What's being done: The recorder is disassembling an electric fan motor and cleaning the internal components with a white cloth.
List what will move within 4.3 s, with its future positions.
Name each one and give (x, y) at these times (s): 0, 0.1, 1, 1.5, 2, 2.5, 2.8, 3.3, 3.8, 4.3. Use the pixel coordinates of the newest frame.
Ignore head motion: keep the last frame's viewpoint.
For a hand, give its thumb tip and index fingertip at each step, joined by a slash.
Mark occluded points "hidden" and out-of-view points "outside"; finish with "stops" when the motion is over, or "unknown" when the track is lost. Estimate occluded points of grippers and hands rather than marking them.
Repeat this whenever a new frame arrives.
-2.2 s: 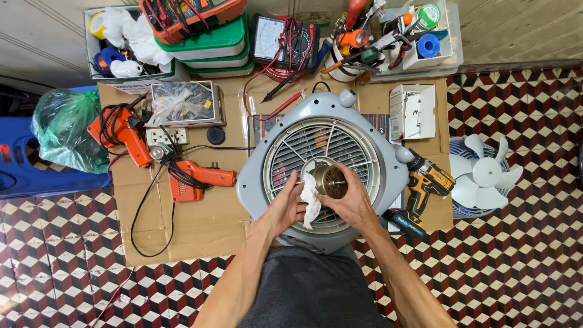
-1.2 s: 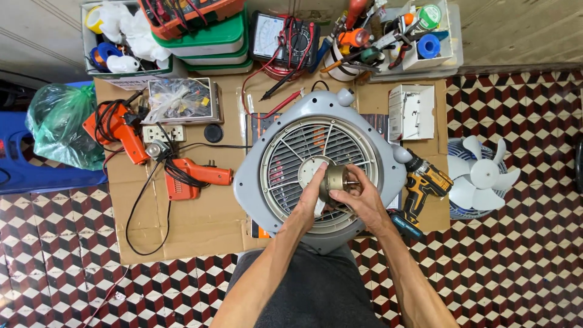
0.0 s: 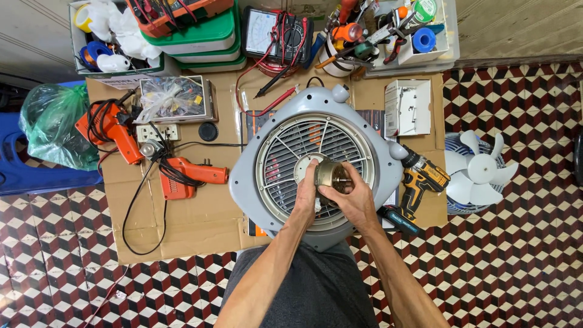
round metal fan motor: (332, 176) (331, 176) (317, 177) (315, 178) (320, 175) (322, 176) (322, 176) (315, 166) (313, 166) (357, 170)
white cloth: (317, 204) (317, 205) (306, 203) (304, 205) (308, 203) (311, 200) (312, 201) (298, 191) (289, 175) (301, 172)
left hand: (313, 162)/(326, 172) (310, 163)/(326, 173) (298, 163)/(323, 176) (296, 163)/(324, 174) (301, 160)/(326, 167) (304, 160)/(321, 161) (302, 161)/(320, 163) (290, 159)/(303, 167) (282, 165)/(290, 163) (298, 166)/(296, 153)
right hand: (321, 189)/(333, 168) (320, 189)/(331, 169) (343, 162)/(329, 165) (358, 173)/(350, 165) (320, 191)/(344, 163) (312, 193)/(333, 160) (314, 195)/(335, 160) (306, 186)/(325, 152) (308, 181)/(326, 147) (368, 172)/(356, 162)

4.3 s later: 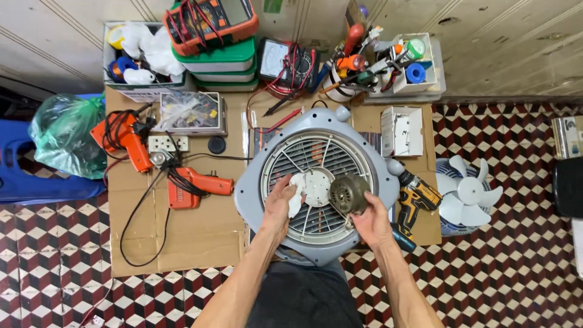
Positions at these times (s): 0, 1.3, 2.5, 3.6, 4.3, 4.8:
round metal fan motor: (349, 194) (354, 193) (348, 191) (322, 186) (318, 180) (318, 180)
white cloth: (296, 194) (369, 211) (337, 220) (299, 179) (351, 175) (332, 143)
left hand: (293, 188)/(292, 176) (358, 229)/(367, 213) (334, 210)/(330, 207) (297, 181)/(294, 167) (350, 183)/(347, 168) (330, 130)/(329, 127)
right hand: (359, 195)/(348, 186) (375, 195)/(356, 189) (367, 192)/(350, 185) (313, 197)/(333, 173) (353, 181)/(353, 181) (376, 139)/(357, 144)

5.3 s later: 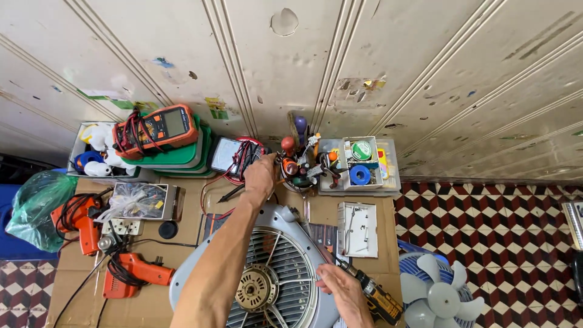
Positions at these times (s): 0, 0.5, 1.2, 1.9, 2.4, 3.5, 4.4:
white cloth: hidden hidden hidden (236, 231) outside (221, 302) (214, 289)
blue-handled pliers: hidden hidden (276, 158) (240, 228) outside outside (275, 299)
left hand: (272, 164)/(275, 153) (276, 163)/(274, 157) (280, 161)/(270, 160) (240, 225)/(236, 219) (209, 298)/(220, 301) (211, 316)/(201, 285) (238, 295)/(245, 287)
right hand: (327, 269)/(320, 267) (324, 270)/(318, 269) (325, 272)/(319, 272) (262, 279)/(294, 228) outside outside (254, 312)/(275, 296)

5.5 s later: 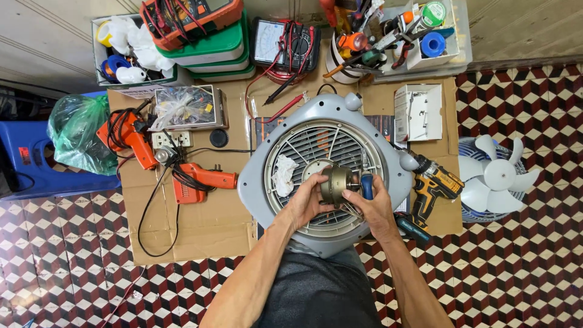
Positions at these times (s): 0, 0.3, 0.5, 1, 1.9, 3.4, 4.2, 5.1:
blue-handled pliers: (366, 182) (366, 183) (367, 183) (365, 182) (378, 186) (354, 190) (359, 187) (360, 188)
left hand: (323, 176)/(333, 168) (325, 177)/(333, 167) (327, 178)/(333, 167) (325, 174)/(331, 169) (316, 175)/(321, 167) (310, 178)/(318, 170) (317, 174)/(323, 170) (316, 170)/(326, 178)
right hand: (346, 192)/(356, 180) (348, 195)/(355, 181) (349, 195)/(354, 183) (349, 191)/(353, 181) (368, 196)/(378, 175) (347, 205)/(355, 178) (344, 189)/(351, 179) (342, 189)/(353, 180)

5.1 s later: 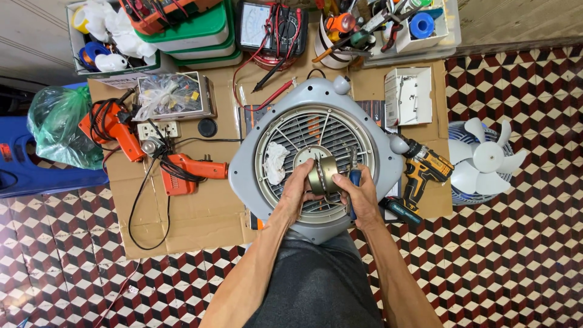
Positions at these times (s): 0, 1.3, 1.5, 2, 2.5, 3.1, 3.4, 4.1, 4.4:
blue-handled pliers: (353, 177) (350, 170) (349, 169) (352, 172) (351, 171) (351, 170) (349, 169) (350, 182) (393, 152)
left hand: (308, 160)/(319, 168) (311, 166)/(317, 168) (311, 166)/(319, 169) (311, 169)/(318, 171) (308, 170)/(318, 172) (307, 167)/(319, 171) (306, 167)/(319, 166) (304, 176)/(315, 165) (303, 170)/(322, 165)
right hand: (335, 178)/(346, 168) (333, 167)/(347, 171) (331, 168)/(346, 172) (334, 170)/(347, 172) (332, 171)/(346, 171) (333, 168)/(348, 170) (330, 167)/(346, 171) (336, 182)/(353, 168) (384, 153)/(392, 139)

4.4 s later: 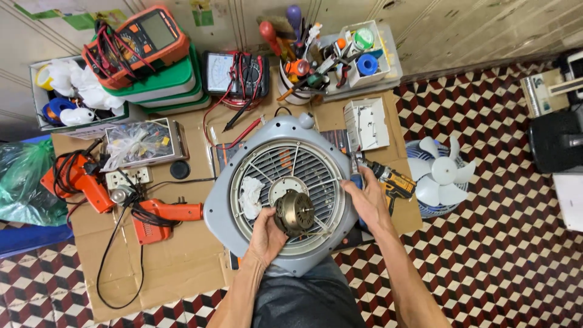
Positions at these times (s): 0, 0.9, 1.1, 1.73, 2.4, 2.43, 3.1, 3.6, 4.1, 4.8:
round metal fan motor: (294, 212) (288, 207) (288, 207) (319, 220) (318, 227) (318, 228) (323, 200) (327, 198) (322, 201) (322, 201)
blue-handled pliers: (356, 180) (365, 131) stops
left hand: (273, 207)/(291, 200) (266, 198)/(286, 193) (266, 197)/(287, 194) (300, 211)/(309, 199) (294, 223)/(298, 206) (294, 222)/(299, 206) (296, 213)/(305, 202) (316, 225)/(316, 218) (312, 228)/(306, 220) (310, 225)/(304, 215)
right hand: (345, 183)/(351, 169) (361, 137)/(367, 124) (312, 208)/(320, 188) (311, 247)/(324, 206) (316, 253)/(317, 210) (316, 252)/(317, 211) (326, 211)/(325, 195) (333, 197)/(328, 192) (333, 189)/(325, 194) (324, 183)/(331, 201)

